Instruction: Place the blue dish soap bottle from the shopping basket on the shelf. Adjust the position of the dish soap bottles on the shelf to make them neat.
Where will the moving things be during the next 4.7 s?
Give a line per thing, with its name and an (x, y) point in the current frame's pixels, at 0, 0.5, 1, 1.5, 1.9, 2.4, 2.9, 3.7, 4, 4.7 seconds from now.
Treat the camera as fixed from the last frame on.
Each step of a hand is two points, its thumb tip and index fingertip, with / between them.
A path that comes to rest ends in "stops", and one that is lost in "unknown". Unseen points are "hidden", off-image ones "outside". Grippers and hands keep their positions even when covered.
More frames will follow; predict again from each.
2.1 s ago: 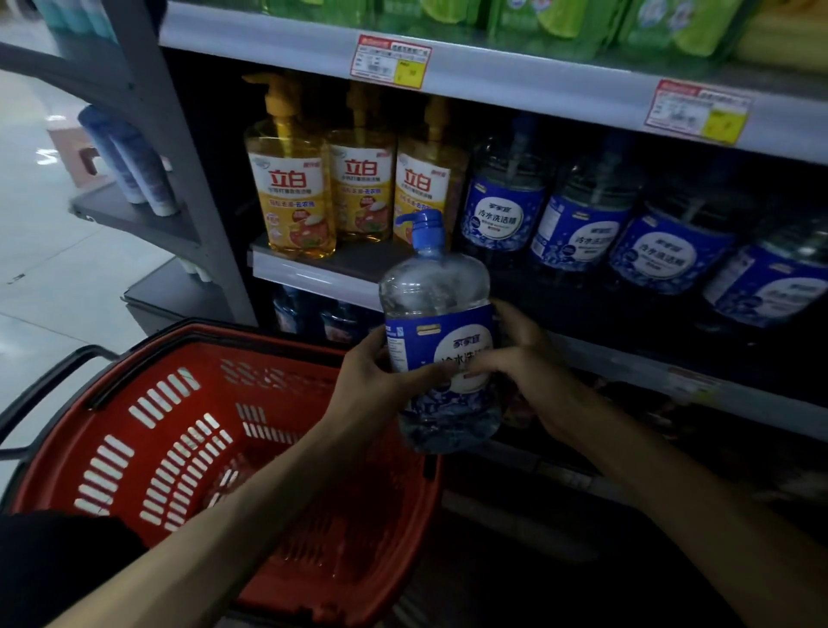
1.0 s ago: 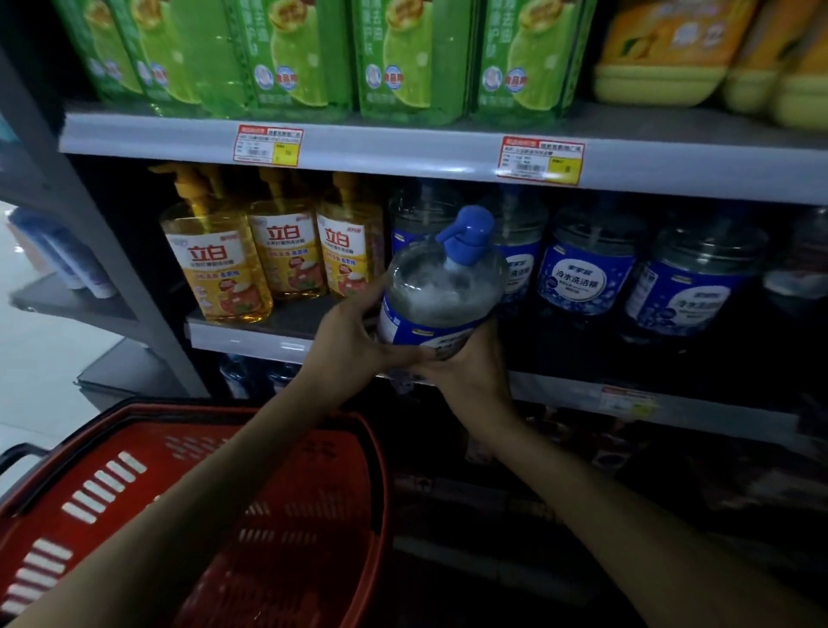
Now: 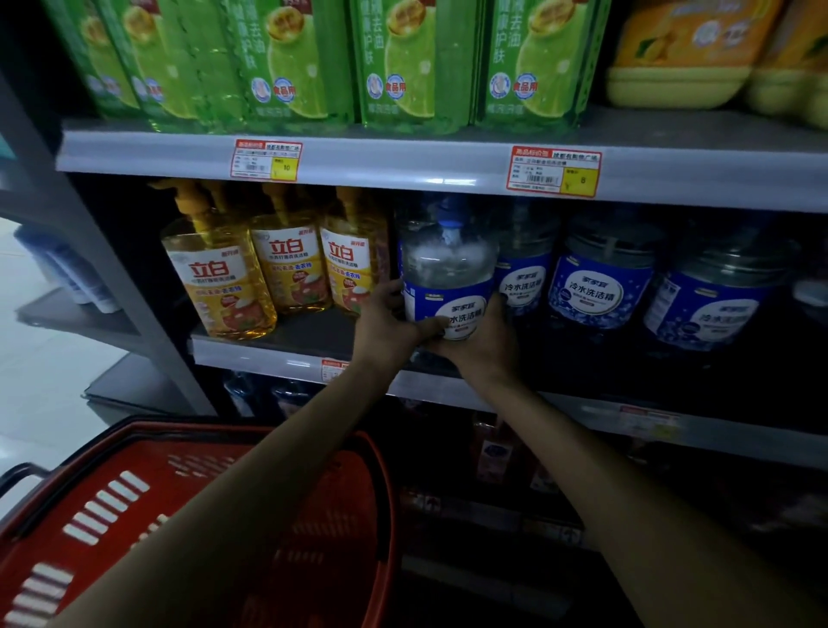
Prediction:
red shopping basket: (201, 531) (201, 531) (201, 531) (201, 531) (195, 588) (153, 577) (106, 561) (56, 550) (36, 535) (36, 535)
left hand: (442, 327)/(410, 289) (410, 369)/(399, 331) (278, 458)/(278, 392) (160, 584)/(162, 511) outside/(136, 586) (23, 619)/outside outside outside (60, 531)/(45, 483) (179, 330)/(167, 316)
right hand: (414, 341)/(480, 292) (440, 356)/(470, 315) (323, 445)/(354, 369) (309, 547)/(324, 465) (325, 561)/(340, 512) (255, 567)/(288, 527) (153, 595)/(213, 544) (123, 591)/(124, 529) (142, 498)/(143, 434) (203, 335)/(235, 321)

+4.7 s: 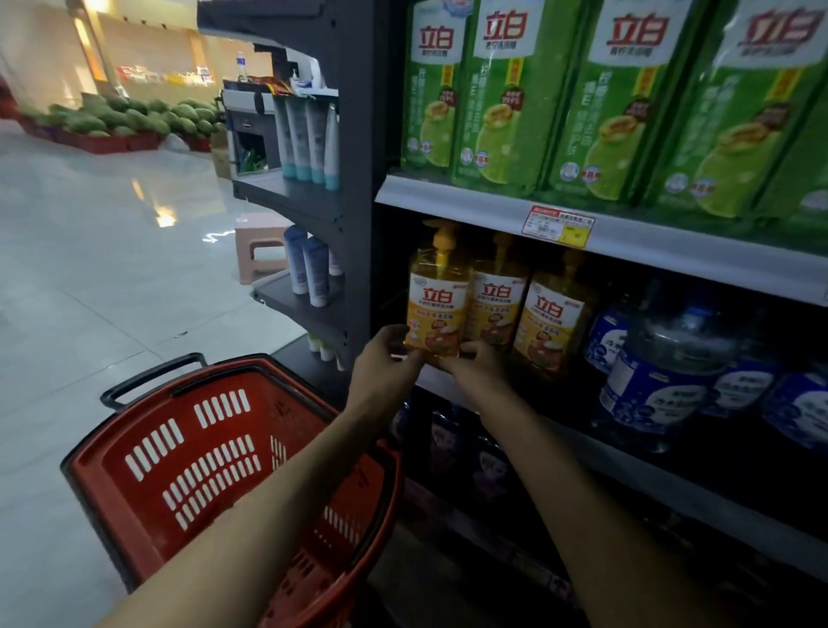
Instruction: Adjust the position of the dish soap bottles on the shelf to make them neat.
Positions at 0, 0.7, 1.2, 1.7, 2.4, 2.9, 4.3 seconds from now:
yellow dish soap pump bottle: (437, 300) (439, 309) (428, 320) (456, 326) (529, 380) (548, 384) (551, 401)
left hand: (430, 343)/(417, 329) (428, 310)/(425, 288) (404, 327)/(410, 314) (421, 330)/(441, 307) (468, 333)/(475, 324) (503, 319)/(480, 301) (527, 326)/(468, 302)
right hand: (433, 351)/(451, 345) (432, 335)/(459, 296) (404, 320)/(448, 299) (435, 331)/(472, 309) (513, 390)/(535, 366) (536, 391)/(552, 371) (545, 403)/(561, 384)

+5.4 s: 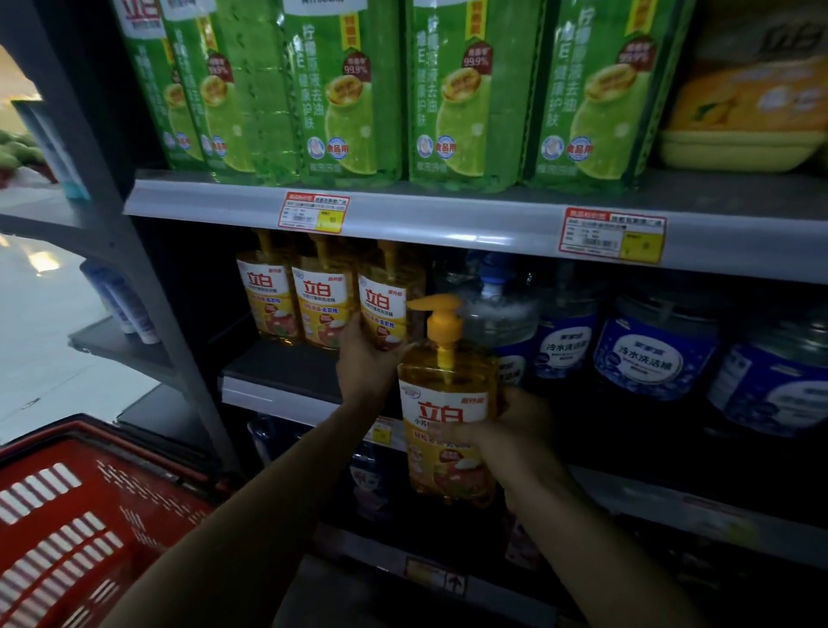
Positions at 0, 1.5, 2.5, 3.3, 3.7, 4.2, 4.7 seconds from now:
yellow dish soap pump bottle: (448, 421) (437, 435) (270, 342) (282, 318) (259, 315) (242, 306) (239, 306)
left hand: (425, 331)/(377, 310) (395, 346)/(358, 320) (248, 363)/(248, 344) (261, 340)/(257, 309) (239, 328)/(228, 304) (233, 341)/(219, 317) (237, 342)/(233, 323)
right hand: (423, 430)/(449, 402) (412, 451)/(439, 414) (261, 355)/(294, 308) (270, 341)/(304, 307) (274, 362)/(287, 326) (248, 366)/(273, 312) (253, 373)/(275, 319)

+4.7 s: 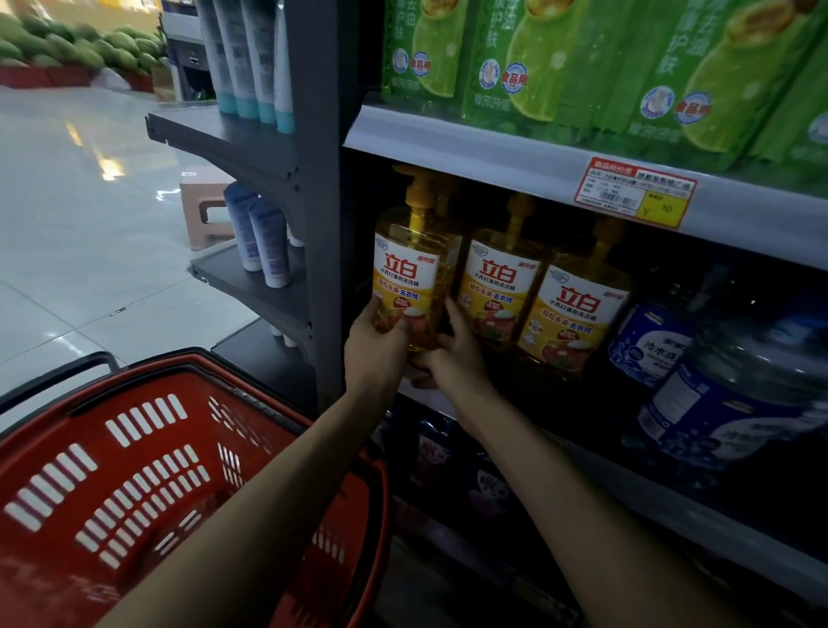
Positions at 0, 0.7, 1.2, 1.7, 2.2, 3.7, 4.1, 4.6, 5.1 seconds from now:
left hand: (410, 317)/(398, 292) (491, 326)/(486, 302) (501, 309)/(499, 297) (538, 336)/(531, 314) (546, 348)/(556, 327) (418, 307)/(394, 278) (510, 348)/(493, 303) (506, 362)/(496, 303) (532, 409)/(523, 348)
right hand: (415, 354)/(441, 296) (482, 358)/(513, 305) (483, 358)/(513, 305) (549, 368)/(590, 341) (545, 378)/(576, 326) (426, 359)/(444, 308) (514, 368)/(554, 315) (532, 390)/(564, 318) (586, 418)/(603, 356)

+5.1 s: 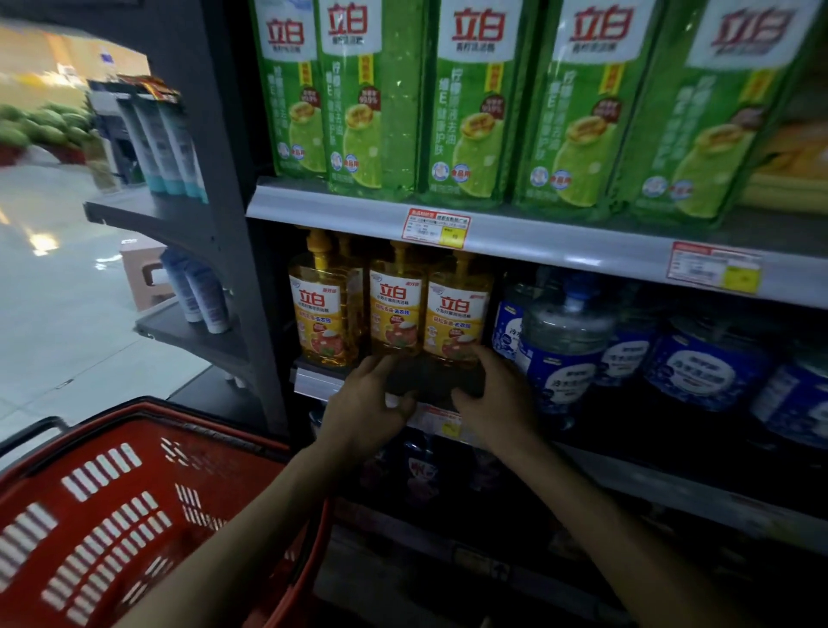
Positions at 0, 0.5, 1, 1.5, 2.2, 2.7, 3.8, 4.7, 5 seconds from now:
clear dish soap bottle with blue label: (561, 356) (561, 356) (557, 360) (552, 351) (542, 347) (532, 345) (529, 346) (523, 345) (522, 342)
left hand: (415, 389)/(406, 346) (483, 431)/(466, 389) (558, 395)/(535, 362) (564, 387)/(525, 370) (528, 388)/(505, 361) (523, 382)/(497, 354) (526, 383)/(496, 344) (517, 369)/(488, 330) (516, 367)/(488, 329)
right hand: (453, 389)/(462, 342) (560, 398)/(578, 360) (579, 407)/(603, 376) (566, 422)/(577, 381) (529, 401)/(569, 384) (525, 405)/(562, 378) (545, 393)/(571, 359) (531, 383)/(563, 361) (529, 382)/(561, 368)

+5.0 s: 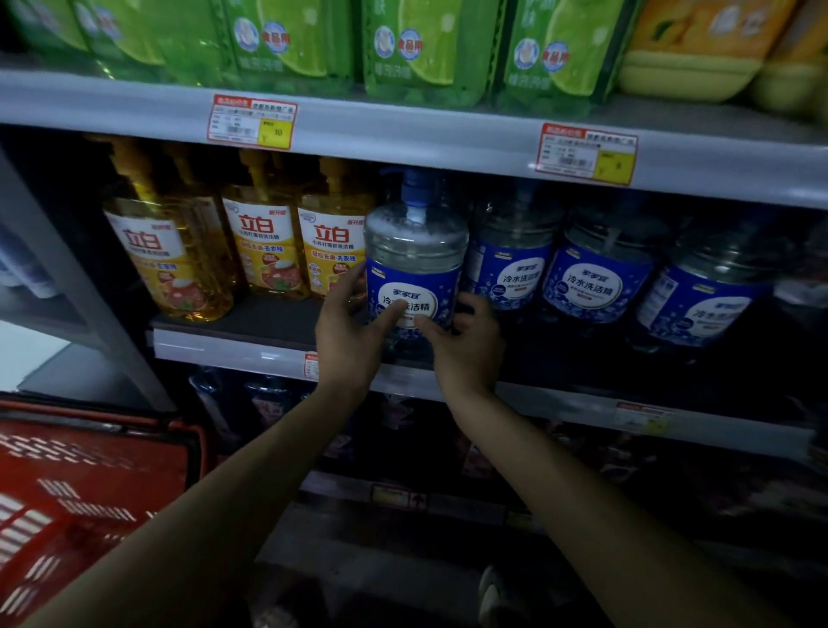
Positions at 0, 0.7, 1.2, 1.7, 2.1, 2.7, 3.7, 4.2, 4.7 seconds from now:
clear dish soap bottle with blue label: (510, 259) (510, 259) (512, 259) (511, 259) (520, 260) (521, 262) (608, 301) (652, 308) (652, 315)
left hand: (399, 301)/(366, 259) (480, 340)/(448, 292) (525, 349)/(496, 282) (530, 300)/(470, 263) (546, 302)/(483, 273) (544, 292)/(488, 270) (604, 346)/(562, 295) (636, 349)/(609, 302) (511, 320)/(513, 309)
right hand: (416, 315)/(452, 296) (489, 333)/(518, 302) (526, 362)/(524, 341) (548, 370)/(545, 361) (542, 376)/(542, 376) (559, 368)/(550, 349) (599, 340)/(640, 308) (647, 341)/(701, 319) (563, 355)/(565, 332)

